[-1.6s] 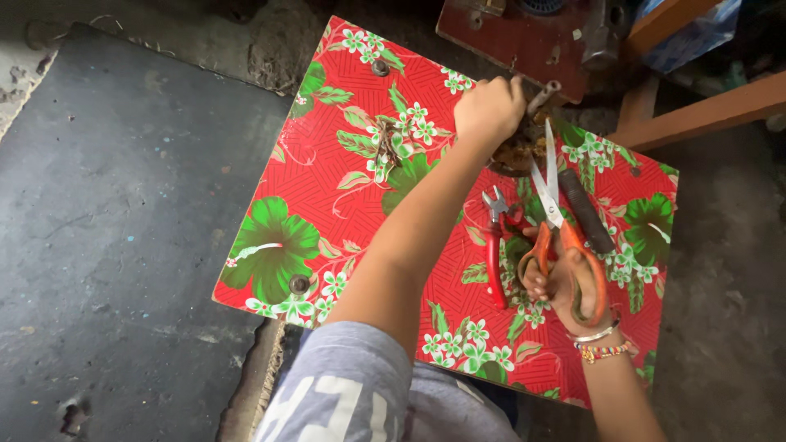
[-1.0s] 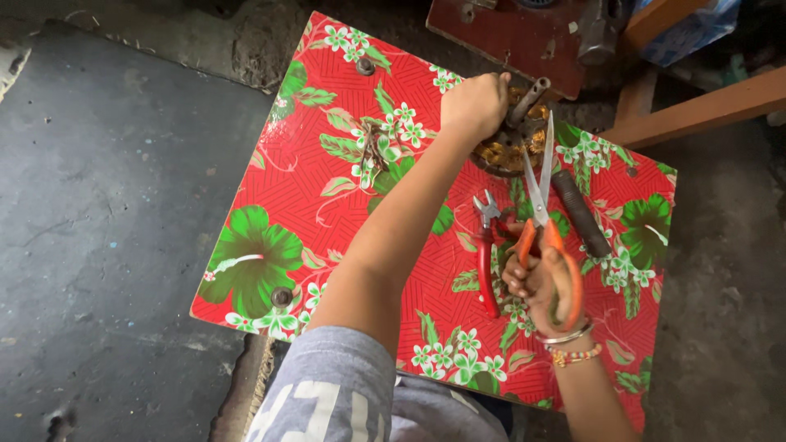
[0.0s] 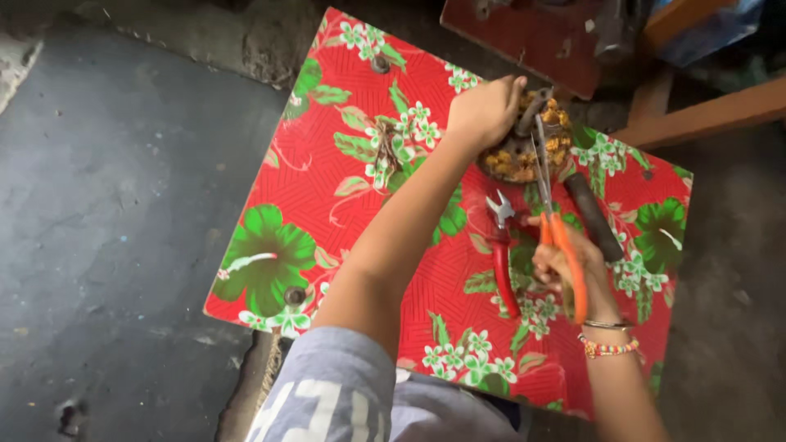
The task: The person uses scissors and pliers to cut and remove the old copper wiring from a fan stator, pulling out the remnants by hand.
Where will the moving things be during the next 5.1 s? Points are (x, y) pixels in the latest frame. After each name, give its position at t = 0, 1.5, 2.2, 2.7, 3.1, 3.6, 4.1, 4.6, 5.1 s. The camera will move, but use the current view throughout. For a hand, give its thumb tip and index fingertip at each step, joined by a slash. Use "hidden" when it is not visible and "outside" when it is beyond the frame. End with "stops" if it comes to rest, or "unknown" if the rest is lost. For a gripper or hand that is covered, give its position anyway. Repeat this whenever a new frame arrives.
orange-handled scissors: (549, 216) (514, 215) (599, 231) (552, 283) (601, 353) stops
left hand: (521, 81)/(509, 95) (521, 81)/(509, 97) (520, 80)/(509, 92) (519, 81)/(507, 93) (488, 122)/(491, 96) (523, 192)/(525, 179) (514, 181)/(515, 172) (527, 184)/(521, 174) (513, 182)/(499, 142)
right hand: (532, 254)/(525, 230) (520, 219)/(504, 219) (570, 246)/(568, 240) (581, 314)/(583, 272) (549, 197)/(552, 172) (539, 187)/(543, 176) (551, 187)/(557, 176) (538, 181)/(578, 147) (546, 185)/(572, 150)

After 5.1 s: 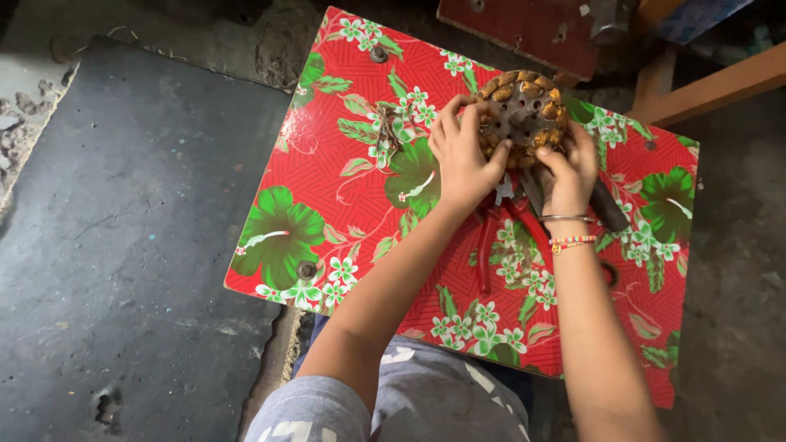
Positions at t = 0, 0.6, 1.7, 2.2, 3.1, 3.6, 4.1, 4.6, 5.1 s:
round fan stator with copper windings: (519, 118) (518, 118) (516, 118) (516, 118) (506, 90) (460, 85) (508, 111) (505, 131) (499, 135)
left hand: (505, 148)/(488, 110) (505, 147)/(487, 103) (481, 131)/(482, 113) (500, 138)/(480, 112) (517, 143)/(492, 107) (481, 126)/(458, 106) (488, 136)/(477, 111) (460, 112)/(469, 102) (453, 104)/(476, 98)
right hand: (541, 153)/(566, 119) (535, 148)/(569, 116) (545, 154)/(564, 113) (528, 152)/(571, 112) (542, 78)/(564, 49) (508, 124)/(514, 61) (519, 152)/(528, 102) (500, 248)/(540, 203) (522, 260)/(527, 249)

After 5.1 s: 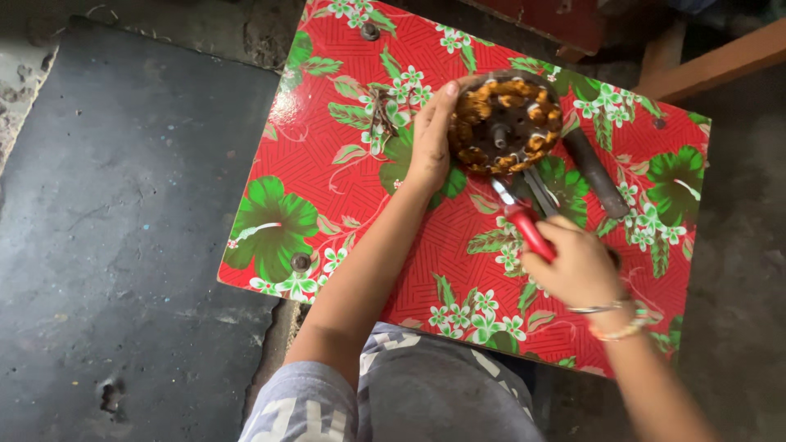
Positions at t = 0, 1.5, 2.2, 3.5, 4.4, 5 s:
round fan stator with copper windings: (505, 123) (530, 127) (537, 129) (534, 45) (526, 53) (520, 52)
red-handled cutting pliers: (519, 219) (541, 178) (549, 183) (532, 73) (527, 104) (526, 92)
left hand: (454, 89)/(480, 81) (505, 146)/(514, 86) (514, 149)/(520, 90) (511, 44)/(512, 1) (514, 24)/(513, 23) (506, 15)/(503, 17)
right hand: (526, 257)/(532, 244) (558, 245)/(538, 177) (580, 252)/(544, 177) (536, 117)/(542, 98) (509, 155)/(518, 140) (513, 130)/(519, 122)

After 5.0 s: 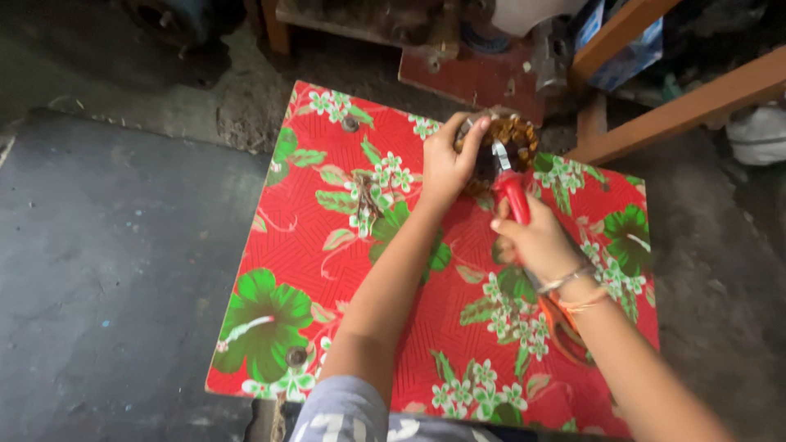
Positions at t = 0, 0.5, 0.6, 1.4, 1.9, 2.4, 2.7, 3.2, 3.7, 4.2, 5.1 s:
round fan stator with copper windings: (497, 151) (501, 157) (502, 152) (502, 148) (499, 151) (502, 152) (501, 153) (504, 153) (497, 136) (517, 154) (510, 143)
orange-handled scissors: (547, 304) (547, 304) (547, 304) (547, 304) (547, 304) (565, 315) (566, 319) (579, 314) (555, 265) (550, 211) (522, 198)
red-handled cutting pliers: (511, 187) (512, 184) (510, 179) (548, 281) (614, 246) stops
left hand: (484, 123)/(479, 122) (488, 124)/(482, 124) (489, 122)/(482, 121) (487, 116)/(480, 119) (485, 120)/(483, 124) (489, 124)/(485, 129) (494, 130)/(487, 124) (495, 128)/(487, 119) (465, 107)/(469, 115) (502, 114)/(491, 126) (476, 104)/(477, 121)
right hand: (502, 218)/(505, 209) (523, 221)/(529, 214) (511, 231)/(516, 219) (563, 324)/(547, 301) (604, 280)/(619, 254) (590, 343)/(589, 309) (587, 358)/(590, 316) (608, 358)/(604, 315) (636, 343)/(563, 280) (594, 292)/(545, 220) (543, 270)/(514, 197)

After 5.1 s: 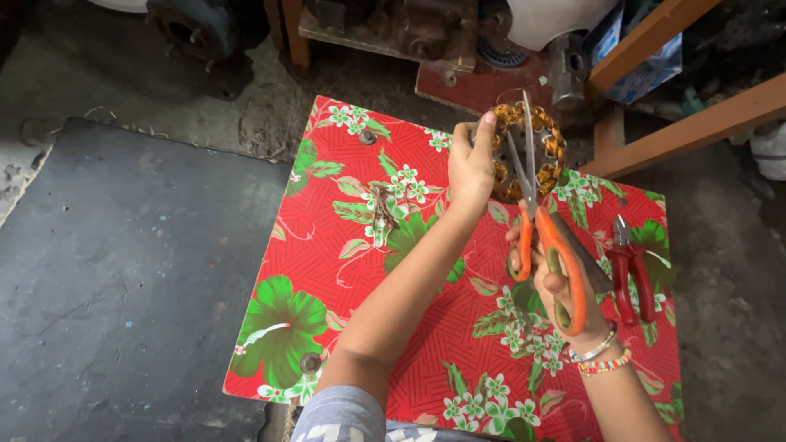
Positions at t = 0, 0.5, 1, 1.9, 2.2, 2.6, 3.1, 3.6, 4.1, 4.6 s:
round fan stator with copper windings: (521, 153) (526, 158) (540, 169) (532, 174) (533, 172) (529, 173) (528, 174) (537, 178) (548, 188) (553, 190)
orange-handled scissors: (533, 209) (541, 203) (569, 212) (544, 226) (539, 223) (540, 231) (537, 225) (553, 212) (629, 214) (609, 213)
left hand: (487, 115)/(488, 131) (497, 124)/(487, 141) (520, 135)/(505, 147) (508, 134)/(501, 140) (505, 131)/(501, 139) (500, 130)/(497, 135) (497, 132)/(496, 143) (507, 141)/(501, 147) (535, 152)/(522, 157) (543, 161)/(527, 158)
right hand: (555, 280)/(525, 207) (540, 270)/(528, 200) (549, 247)/(536, 203) (524, 261)/(545, 218) (513, 263)/(545, 225) (507, 264)/(535, 225) (513, 259)/(567, 234) (518, 239)/(568, 225) (613, 226)/(577, 221) (565, 234)/(554, 217)

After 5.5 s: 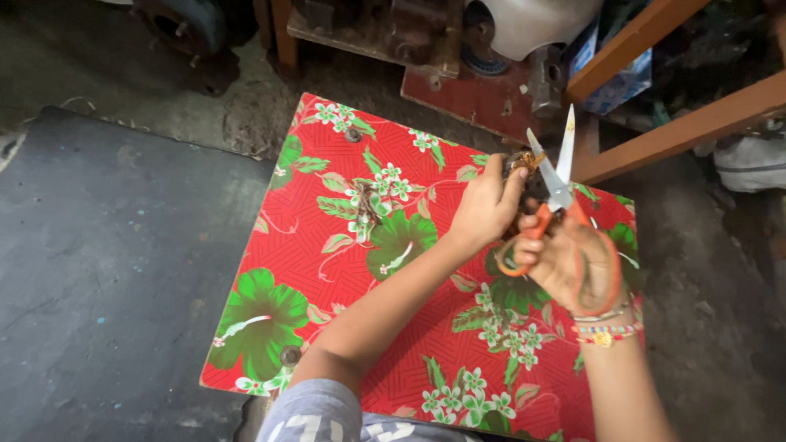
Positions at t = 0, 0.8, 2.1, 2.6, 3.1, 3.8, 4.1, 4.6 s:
round fan stator with copper windings: (531, 194) (535, 210) (529, 204) (527, 203) (527, 201) (521, 201) stops
orange-handled scissors: (561, 199) (566, 214) (564, 215) (559, 216) (558, 186) (559, 211) (558, 220) (552, 214)
left hand: (521, 170)/(506, 163) (530, 183)/(520, 173) (519, 175)/(507, 165) (518, 173)/(508, 166) (519, 172)/(507, 165) (511, 169)/(502, 165) (505, 159)/(497, 157) (509, 165)/(499, 161)
right hand: (574, 216)/(538, 209) (565, 229)/(558, 226) (573, 235)/(551, 225) (551, 238)/(545, 234) (575, 192)/(553, 204) (573, 226)/(542, 206) (569, 245)/(534, 209) (542, 239)/(528, 226)

